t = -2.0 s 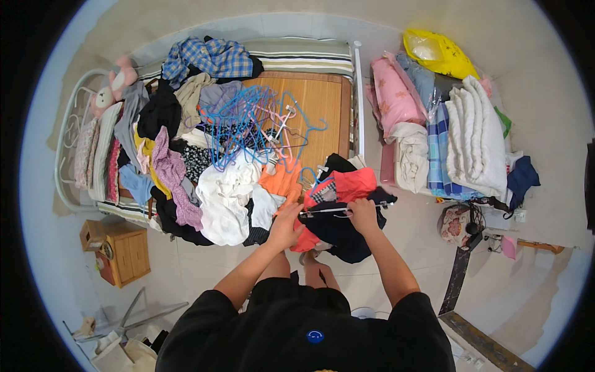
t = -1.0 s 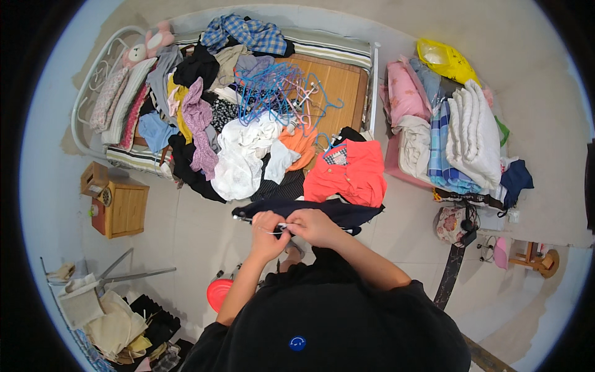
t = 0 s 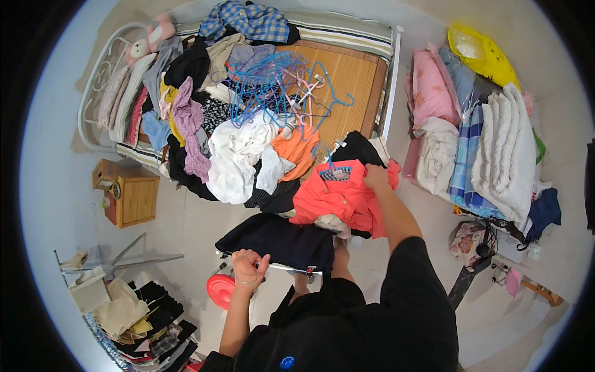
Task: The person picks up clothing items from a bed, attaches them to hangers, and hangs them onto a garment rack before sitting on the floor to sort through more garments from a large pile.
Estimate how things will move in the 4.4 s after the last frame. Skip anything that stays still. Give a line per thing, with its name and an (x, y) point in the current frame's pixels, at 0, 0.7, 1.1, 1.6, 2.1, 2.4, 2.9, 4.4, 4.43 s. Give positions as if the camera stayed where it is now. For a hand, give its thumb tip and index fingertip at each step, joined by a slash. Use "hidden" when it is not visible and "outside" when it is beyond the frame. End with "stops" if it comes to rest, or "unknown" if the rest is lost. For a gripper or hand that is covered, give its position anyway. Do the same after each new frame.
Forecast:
navy trousers on clip hanger: (277, 244) (234, 287) (228, 312) (229, 313) (243, 332) (264, 317) (289, 264) (244, 296) (240, 300)
coral shirt on blue hanger: (342, 195) (327, 192) (277, 227) (263, 226) (278, 226) (262, 229) (279, 229) (264, 239) (259, 241)
black trousers on clip hanger: (358, 151) (358, 151) (358, 151) (358, 151) (358, 151) (358, 151) (356, 177) (398, 249) (394, 249)
left hand: (268, 258)/(259, 266) (220, 283)/(216, 290) (205, 291)/(193, 279) (225, 293)/(218, 289) (216, 304)/(207, 290) (240, 287)/(245, 287) (263, 252)/(267, 261) (211, 278)/(227, 282) (207, 280)/(222, 284)
right hand: (366, 175)/(368, 171) (369, 293)/(371, 284) (288, 310)/(287, 304) (291, 290)/(295, 286) (283, 286)/(286, 280) (290, 278)/(290, 273) (336, 192)/(335, 192) (392, 306)/(397, 306) (390, 313)/(394, 313)

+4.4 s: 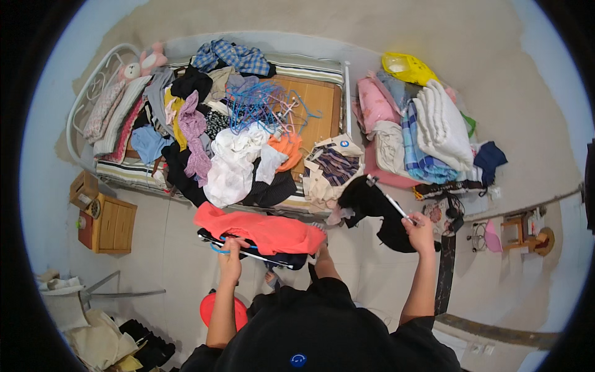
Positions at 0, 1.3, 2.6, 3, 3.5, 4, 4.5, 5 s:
navy trousers on clip hanger: (268, 258) outside hidden hidden hidden hidden hidden hidden
coral shirt on blue hanger: (262, 231) outside hidden hidden hidden hidden hidden hidden
black trousers on clip hanger: (379, 212) outside hidden hidden hidden hidden hidden hidden
left hand: (233, 238)/(246, 246) outside unknown
right hand: (404, 219)/(406, 220) outside outside unknown

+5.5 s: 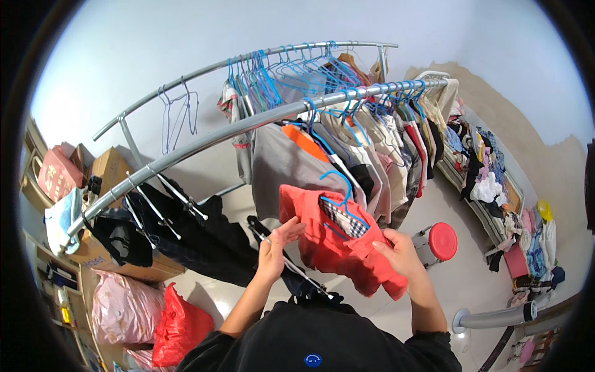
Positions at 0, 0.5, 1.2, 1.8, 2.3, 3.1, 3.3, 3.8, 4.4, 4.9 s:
navy trousers on clip hanger: (299, 279) (278, 270) (290, 257) (252, 225) (227, 202) (248, 192) (260, 197) (274, 213) (258, 230) (208, 216)
coral shirt on blue hanger: (339, 237) (323, 205) (322, 229) (257, 184) (219, 118) (226, 124) stops
left hand: (275, 229)/(295, 220) (245, 232)/(263, 218) (270, 206)/(271, 180) (221, 166)/(223, 155) (218, 172)/(220, 157) (224, 128)/(218, 128) (237, 143)/(229, 140) (235, 207)/(221, 193) (209, 244)/(191, 228) (175, 261)/(176, 244)
right hand: (374, 244)/(379, 243) (349, 201)/(350, 198) (342, 232)/(328, 212) (260, 174)/(255, 157) (229, 94)/(231, 85) (256, 163)/(256, 159) (265, 173)/(265, 172) (298, 205)/(300, 204) (229, 199)/(232, 198) (219, 242)/(207, 214)

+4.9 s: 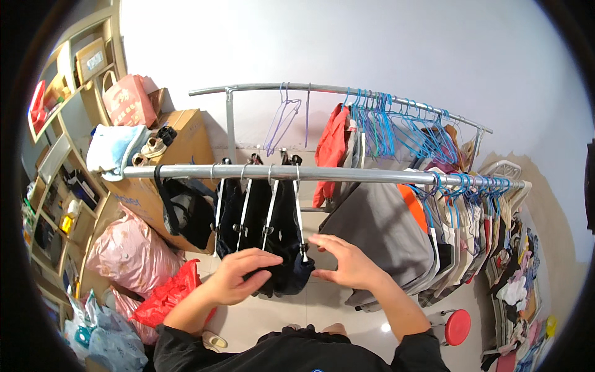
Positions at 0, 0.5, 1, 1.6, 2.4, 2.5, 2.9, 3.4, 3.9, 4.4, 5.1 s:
pair of purple and blue hangers: (282, 121) (282, 121) (282, 125) (284, 127) (323, 103) (342, 97) (408, 97) (420, 206) (476, 308) (479, 329) (495, 337)
single purple hanger: (308, 118) (308, 118) (310, 115) (312, 129) (380, 143) (396, 141) (435, 160) (415, 309) (442, 366) outside (502, 364)
left hand: (267, 274)/(278, 260) (282, 124)/(271, 108) (274, 144)/(258, 137) (284, 128)/(284, 136) (315, 101)/(312, 113) (322, 93)/(320, 107) (385, 105)/(379, 126) (368, 255)/(358, 264) (469, 342)/(455, 346) (487, 353)/(481, 355) (510, 345)/(509, 343)
right hand: (315, 270)/(313, 240) (361, 177)/(358, 171) (308, 149)/(304, 140) (321, 114)/(317, 116) (429, 137)/(419, 135) (449, 147)/(438, 143) (497, 203)/(490, 190) (487, 342)/(481, 332) outside unknown

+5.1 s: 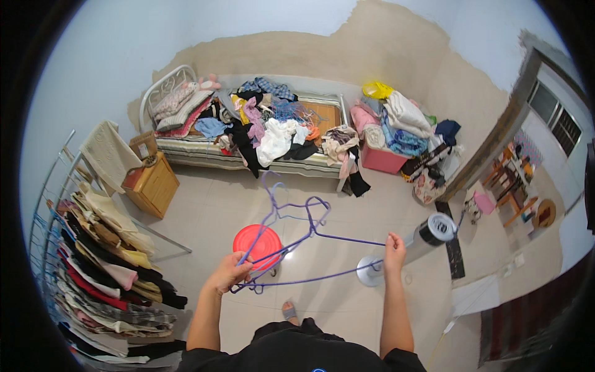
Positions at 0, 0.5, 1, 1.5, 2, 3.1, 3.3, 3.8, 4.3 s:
pair of purple and blue hangers: (274, 228) (278, 207) (293, 166) (299, 142) (283, 115) stops
single purple hanger: (311, 253) (291, 189) (311, 143) (306, 120) (294, 96) hidden hidden hidden hidden
beige jacket with plaid lining: (340, 142) (340, 142) (340, 142) (340, 142) (340, 142) (337, 150) (337, 150) (338, 137) (351, 138)
left hand: (252, 267)/(251, 263) (289, 194)/(288, 201) (315, 151)/(315, 148) (301, 115)/(302, 114) (289, 124)/(282, 123) (323, 163)/(315, 164) (324, 161)/(315, 163) (328, 151)/(325, 148) (330, 144)/(333, 144)
right hand: (389, 238)/(388, 237) (335, 205)/(332, 205) (327, 156)/(324, 158) (327, 129)/(325, 131) (333, 147)/(332, 148) (345, 159)/(348, 155) (346, 159)/(348, 156) (354, 140)/(356, 134) (368, 139)/(367, 134)

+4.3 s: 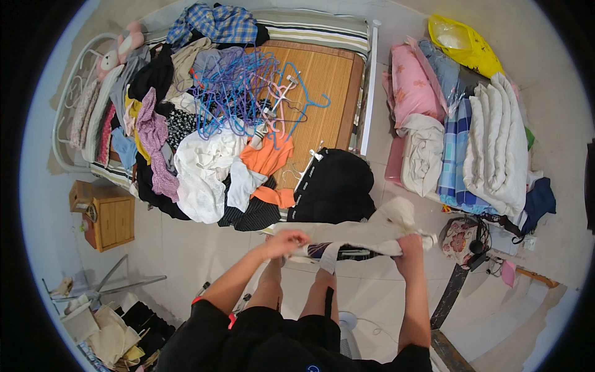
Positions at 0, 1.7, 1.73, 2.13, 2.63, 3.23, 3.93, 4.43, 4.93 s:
beige jacket with plaid lining: (353, 242) (360, 339) (355, 346) outside outside outside outside outside outside
black printed shorts on clip hanger: (333, 188) (327, 270) (318, 276) (233, 325) outside outside outside outside outside
left hand: (298, 245)/(308, 239) (300, 277)/(298, 269) (291, 278)/(288, 270) (173, 317)/(174, 322) (143, 371)/outside outside outside outside outside
right hand: (392, 253)/(395, 245) (399, 337)/(412, 335) (400, 345)/(413, 345) (422, 357)/(440, 356) outside outside outside outside (111, 365)/(101, 360)

